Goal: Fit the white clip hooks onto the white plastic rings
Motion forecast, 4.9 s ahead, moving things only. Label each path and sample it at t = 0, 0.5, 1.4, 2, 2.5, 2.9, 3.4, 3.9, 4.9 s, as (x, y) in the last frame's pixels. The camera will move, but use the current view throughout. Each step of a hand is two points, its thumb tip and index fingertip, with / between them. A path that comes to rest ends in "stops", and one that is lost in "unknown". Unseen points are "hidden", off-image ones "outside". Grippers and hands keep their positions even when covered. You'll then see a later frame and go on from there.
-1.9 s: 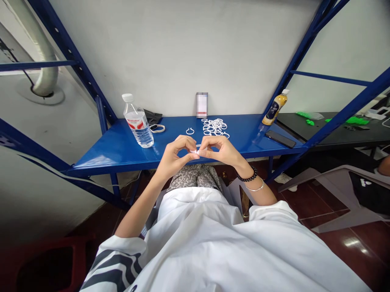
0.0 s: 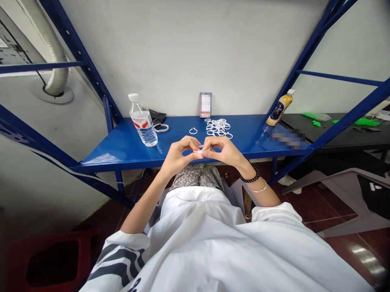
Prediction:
white plastic ring with clip: (200, 149) (200, 143) (204, 133) (203, 131) (203, 131) (205, 134) (207, 136) (207, 138) (207, 140)
left hand: (206, 155)/(197, 154) (203, 145)/(199, 144) (197, 140)/(197, 139) (198, 142)/(198, 144) stops
right hand: (200, 154)/(204, 157) (200, 146)/(203, 149) (203, 140)/(199, 136) (204, 139)/(204, 121) (204, 139)/(204, 123) (203, 143)/(202, 121) (204, 141)/(199, 124) (203, 143)/(201, 129) (201, 146)/(202, 133)

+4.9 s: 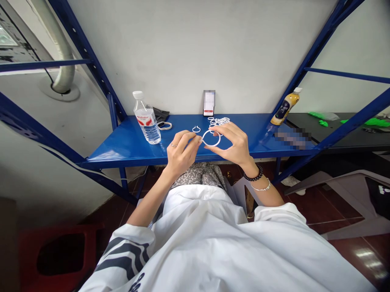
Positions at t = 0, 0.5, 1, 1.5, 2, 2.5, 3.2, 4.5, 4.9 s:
white plastic ring with clip: (211, 138) (214, 132) (215, 133) (213, 132) (206, 134) (200, 145) (202, 135) stops
left hand: (200, 142)/(203, 140) (199, 138)/(200, 132) (199, 138)/(199, 133) (206, 142)/(208, 140) (205, 139)/(204, 142) (202, 137)/(203, 143) (209, 147)/(201, 126) (205, 144)/(199, 127) (206, 144)/(199, 127)
right hand: (205, 144)/(206, 131) (207, 139)/(212, 122) (208, 139)/(214, 123) (207, 139)/(210, 122) (203, 143)/(205, 126) (207, 141)/(203, 134) (211, 135)/(212, 131) (213, 135)/(211, 135) (213, 135)/(211, 136)

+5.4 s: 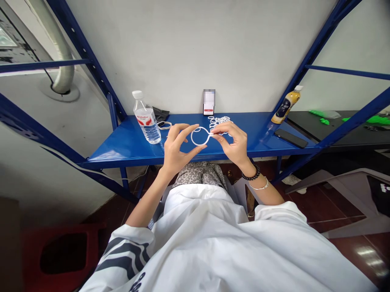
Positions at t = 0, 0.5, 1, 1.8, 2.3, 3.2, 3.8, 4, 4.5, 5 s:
white plastic ring with clip: (200, 136) (199, 137) (197, 138) (198, 139) (200, 139) (207, 137) (207, 137) (209, 138) (209, 138) (208, 141)
left hand: (205, 144)/(199, 126) (204, 145)/(197, 129) (203, 145)/(197, 129) (204, 146)/(198, 129) (205, 146)/(200, 130) (205, 142)/(204, 146) (203, 138)/(207, 145) (204, 139)/(210, 145) (204, 140)/(210, 145) (202, 139)/(207, 146)
right hand: (212, 134)/(211, 135) (211, 135)/(209, 134) (213, 137)/(212, 130) (209, 140)/(208, 136) (209, 140)/(209, 138) (214, 132)/(212, 133) (213, 133)/(208, 127) (214, 132)/(209, 127) (216, 130)/(208, 129) (214, 133)/(210, 132)

